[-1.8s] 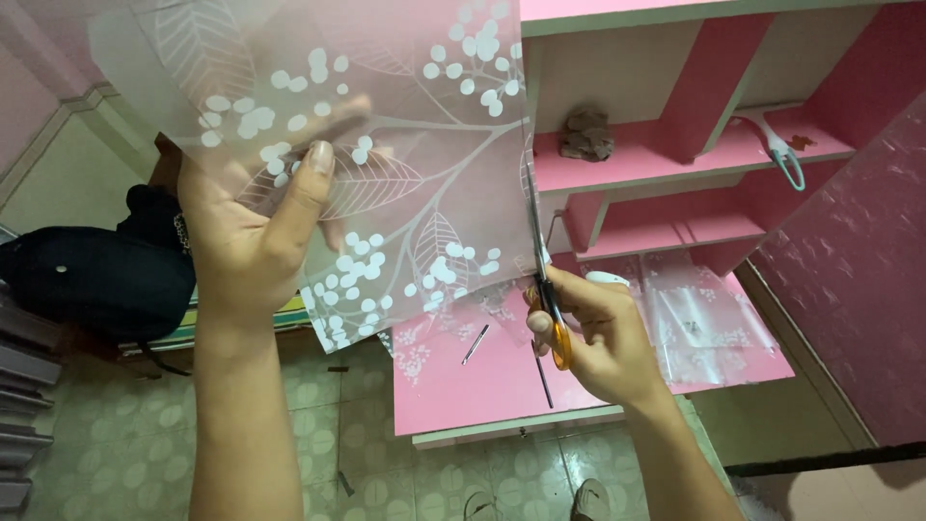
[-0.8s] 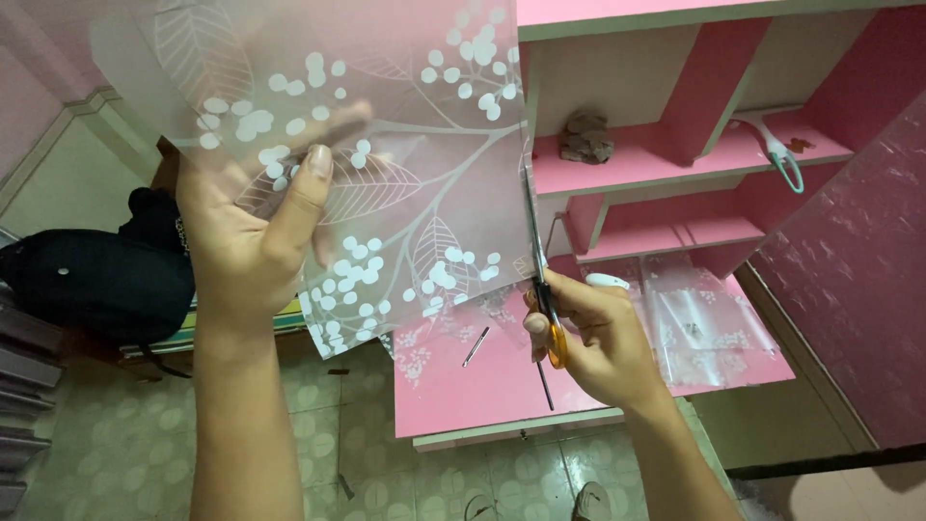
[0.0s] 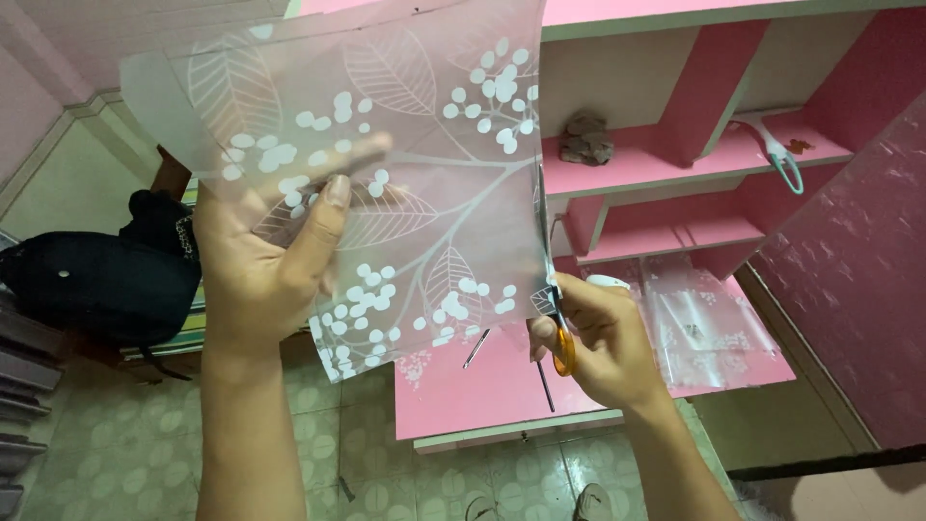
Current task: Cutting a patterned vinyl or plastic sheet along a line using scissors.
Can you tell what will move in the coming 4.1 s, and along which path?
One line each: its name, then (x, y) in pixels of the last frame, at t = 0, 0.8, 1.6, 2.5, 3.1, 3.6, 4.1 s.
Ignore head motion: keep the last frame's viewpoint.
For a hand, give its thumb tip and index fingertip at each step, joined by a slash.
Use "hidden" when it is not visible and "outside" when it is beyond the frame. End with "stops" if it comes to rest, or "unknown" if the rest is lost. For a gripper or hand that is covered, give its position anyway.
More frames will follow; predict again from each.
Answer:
frosted leaf-patterned plastic sheet: (373, 177) (371, 176) (398, 199) (408, 216) (409, 216) (408, 213) (407, 206)
orange and black scissors: (553, 295) (549, 292) (556, 283) (559, 281) (560, 281) (560, 278) (560, 272)
left hand: (342, 184)/(316, 106) (343, 185)/(361, 157) (356, 204)/(243, 92) (369, 227)/(396, 210) (370, 227)/(398, 208) stops
right hand: (533, 316)/(524, 321) (529, 314)/(535, 333) (552, 316)/(514, 265) (550, 312)/(532, 305) (545, 311)/(532, 296) (541, 306)/(548, 317) (541, 304)/(547, 315)

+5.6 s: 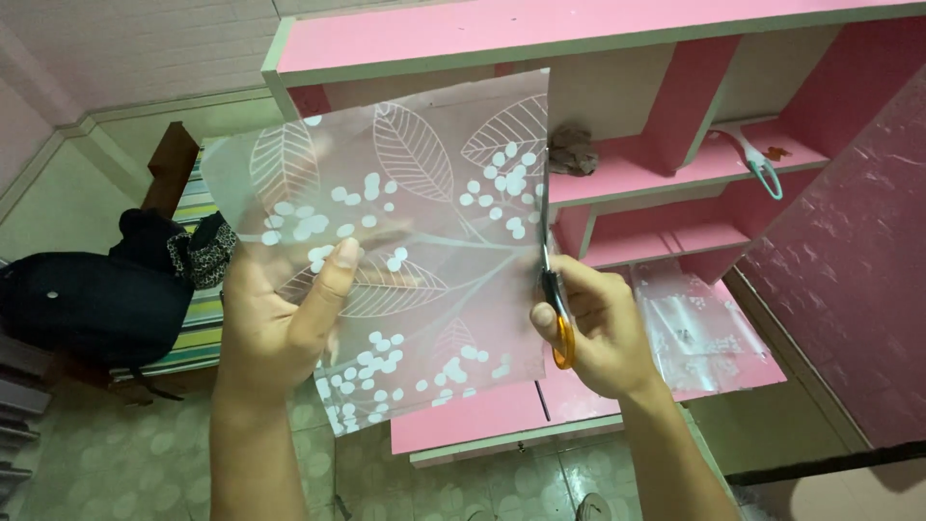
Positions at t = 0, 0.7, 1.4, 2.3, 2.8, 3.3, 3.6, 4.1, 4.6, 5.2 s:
frosted leaf-patterned plastic sheet: (401, 243) (412, 253) (412, 258) (404, 263) (425, 285) (428, 289) (432, 294) (431, 294) stops
orange and black scissors: (550, 276) (558, 274) (559, 275) (552, 275) (561, 268) (564, 265) (567, 264) (564, 263) stops
left hand: (353, 245)/(369, 265) (371, 257)/(360, 195) (370, 262)/(345, 175) (362, 266)/(342, 189) (375, 285)/(349, 206) (380, 289)/(355, 213) (382, 292)/(368, 217) (383, 295)/(366, 213) (387, 293)/(368, 212) (392, 296)/(374, 218)
right hand: (533, 306)/(533, 305) (540, 300)/(533, 294) (540, 304)/(540, 307) (528, 306)/(530, 306) (546, 292)/(530, 278) (551, 292)/(538, 287) (551, 289)/(551, 298) (546, 288)/(550, 298) (544, 283)/(535, 282) (543, 281)/(531, 273)

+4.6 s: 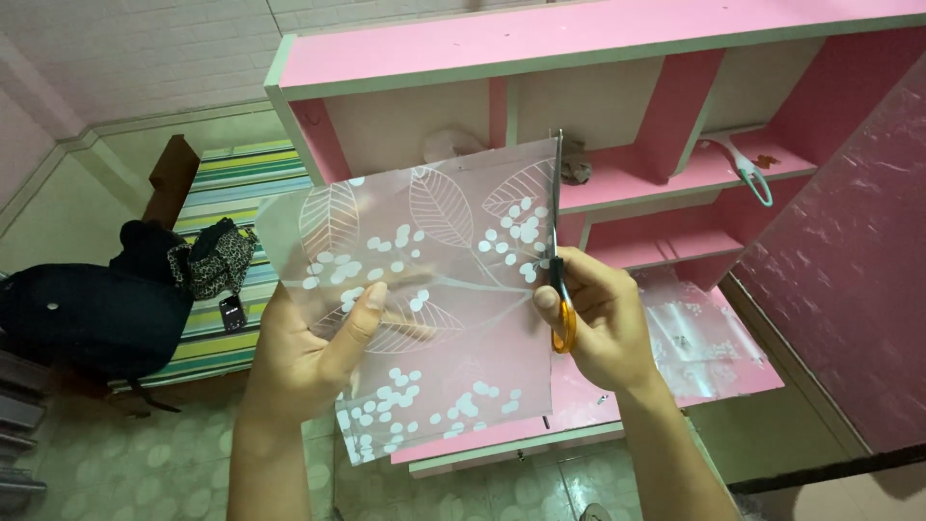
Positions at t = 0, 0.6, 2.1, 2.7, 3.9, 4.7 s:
frosted leaf-patterned plastic sheet: (427, 294) (424, 292) (409, 292) (406, 301) (409, 298) (422, 312)
orange and black scissors: (556, 265) (554, 263) (535, 258) (507, 304) stops
left hand: (384, 297)/(365, 220) (389, 300)/(371, 226) (377, 289)/(362, 228) (378, 296)/(379, 271) (379, 300)/(377, 270) (393, 306)/(398, 287)
right hand: (537, 287)/(529, 287) (536, 286)/(524, 278) (519, 275)/(508, 266) (501, 326)/(516, 305) (498, 330)/(510, 282) (508, 307)/(516, 283)

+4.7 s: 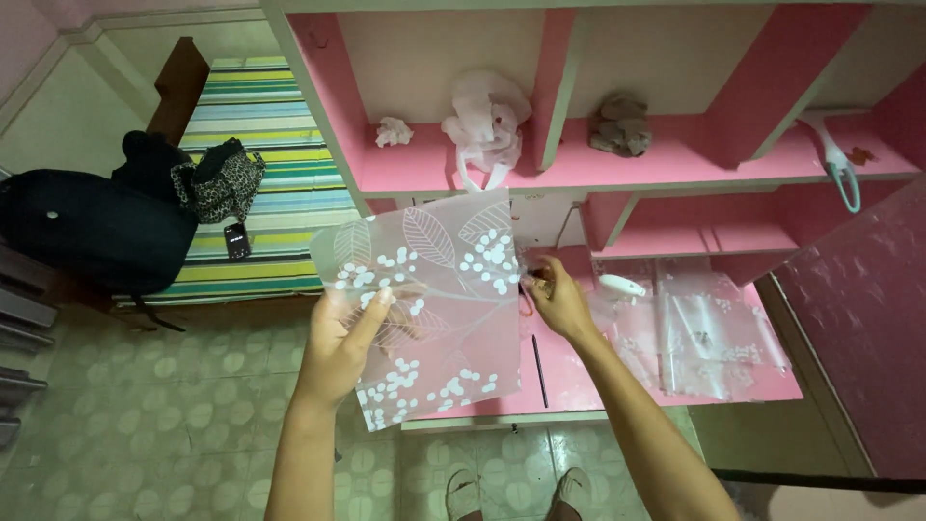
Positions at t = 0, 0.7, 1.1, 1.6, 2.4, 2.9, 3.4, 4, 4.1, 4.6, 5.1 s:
frosted leaf-patterned plastic sheet: (428, 302) (450, 288) (469, 233) (522, 128) (466, 167) (416, 167) (348, 169) (320, 158) (320, 159) (309, 161) (305, 152)
orange and black scissors: (530, 278) (633, 211) (722, 100) (752, 120) (746, 173) (632, 254) (557, 332) (543, 317) stops
left hand: (394, 293)/(403, 269) (417, 239)/(437, 256) (468, 175)/(478, 176) (414, 229)/(416, 216) (528, 250)/(535, 232) (523, 259)/(505, 221) (540, 261)/(463, 198) (533, 262)/(460, 190) (535, 263)/(461, 191) (523, 271)/(462, 194) (519, 266)/(465, 185)
right hand: (523, 285)/(535, 258) (595, 233)/(607, 199) (635, 171)/(668, 114) (635, 149)/(711, 110) (635, 179)/(711, 147) (595, 260)/(587, 219) (543, 384)/(518, 291) (523, 365)/(496, 291) (523, 363)/(494, 292) (524, 361)/(493, 298) (523, 362)/(495, 309)

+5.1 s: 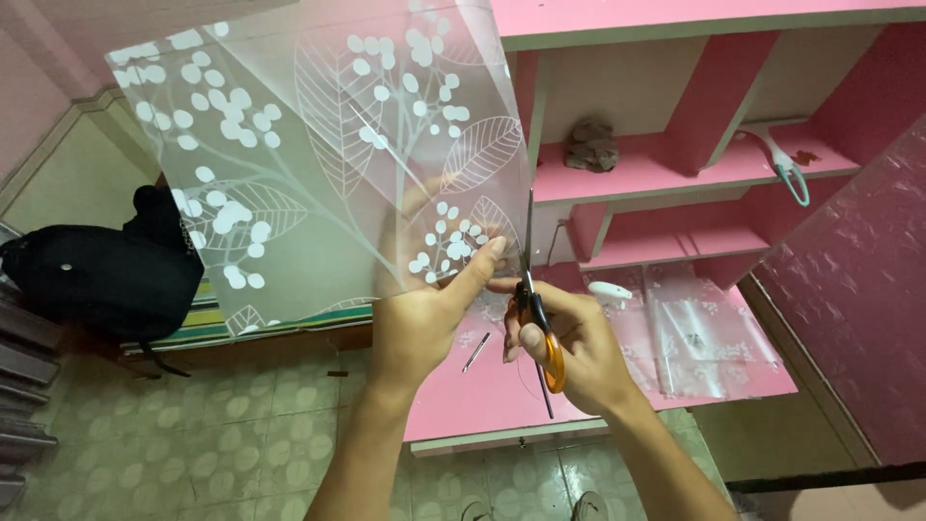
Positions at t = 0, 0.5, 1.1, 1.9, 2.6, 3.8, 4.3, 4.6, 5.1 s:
frosted leaf-patterned plastic sheet: (330, 162) (323, 156) (321, 155) (321, 153) (354, 173) (351, 189) stops
left hand: (504, 244)/(455, 184) (509, 228)/(457, 174) (508, 222)/(441, 163) (507, 223)/(442, 157) (535, 258)/(471, 195) (519, 278)/(466, 211) (514, 285)/(461, 216) (511, 282)/(461, 211) (509, 275)/(458, 199)
right hand: (515, 328)/(489, 293) (512, 318)/(496, 293) (506, 317)/(493, 295) (505, 318)/(495, 298) (519, 310)/(498, 304) (518, 311)/(510, 317) stops

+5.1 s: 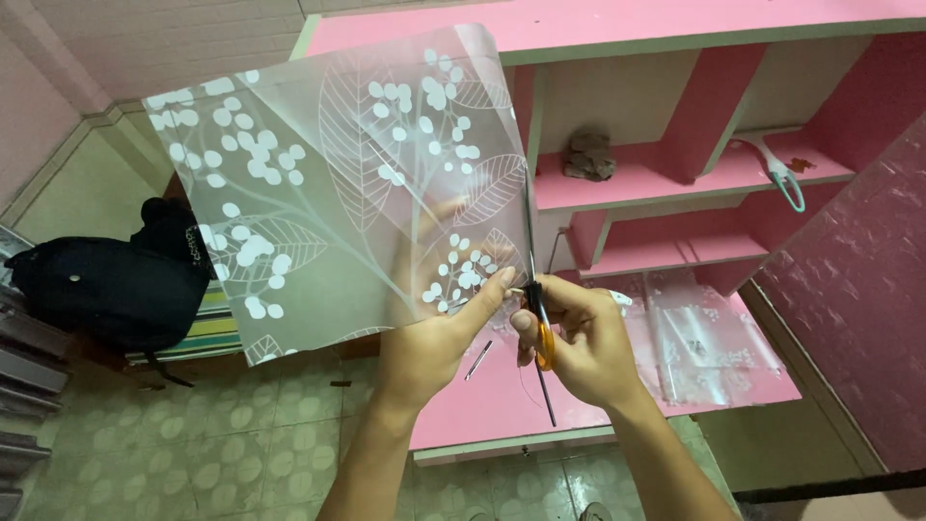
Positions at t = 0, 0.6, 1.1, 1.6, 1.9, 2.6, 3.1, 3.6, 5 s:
frosted leaf-patterned plastic sheet: (349, 197) (336, 189) (415, 222) (390, 200) (372, 191) (376, 227) (386, 242) (385, 261) (383, 259)
orange and black scissors: (532, 289) (554, 296) (603, 161) (585, 201) (533, 307) (533, 281) (528, 284) (528, 294) (531, 296)
left hand: (507, 279)/(457, 206) (497, 272)/(444, 197) (484, 482)/(532, 395) (435, 97)/(431, 106) (423, 68)/(410, 80) (453, 129)/(446, 122) (455, 163)/(462, 152) (463, 180)/(460, 173) (470, 164)/(468, 157)
right hand: (511, 316)/(508, 321) (557, 303)/(526, 283) (524, 194)/(564, 169) (554, 225)/(531, 186) (524, 356)/(494, 285) (507, 307)/(516, 257) (494, 309)/(500, 277) (492, 314)/(505, 306) (500, 320)/(512, 314)

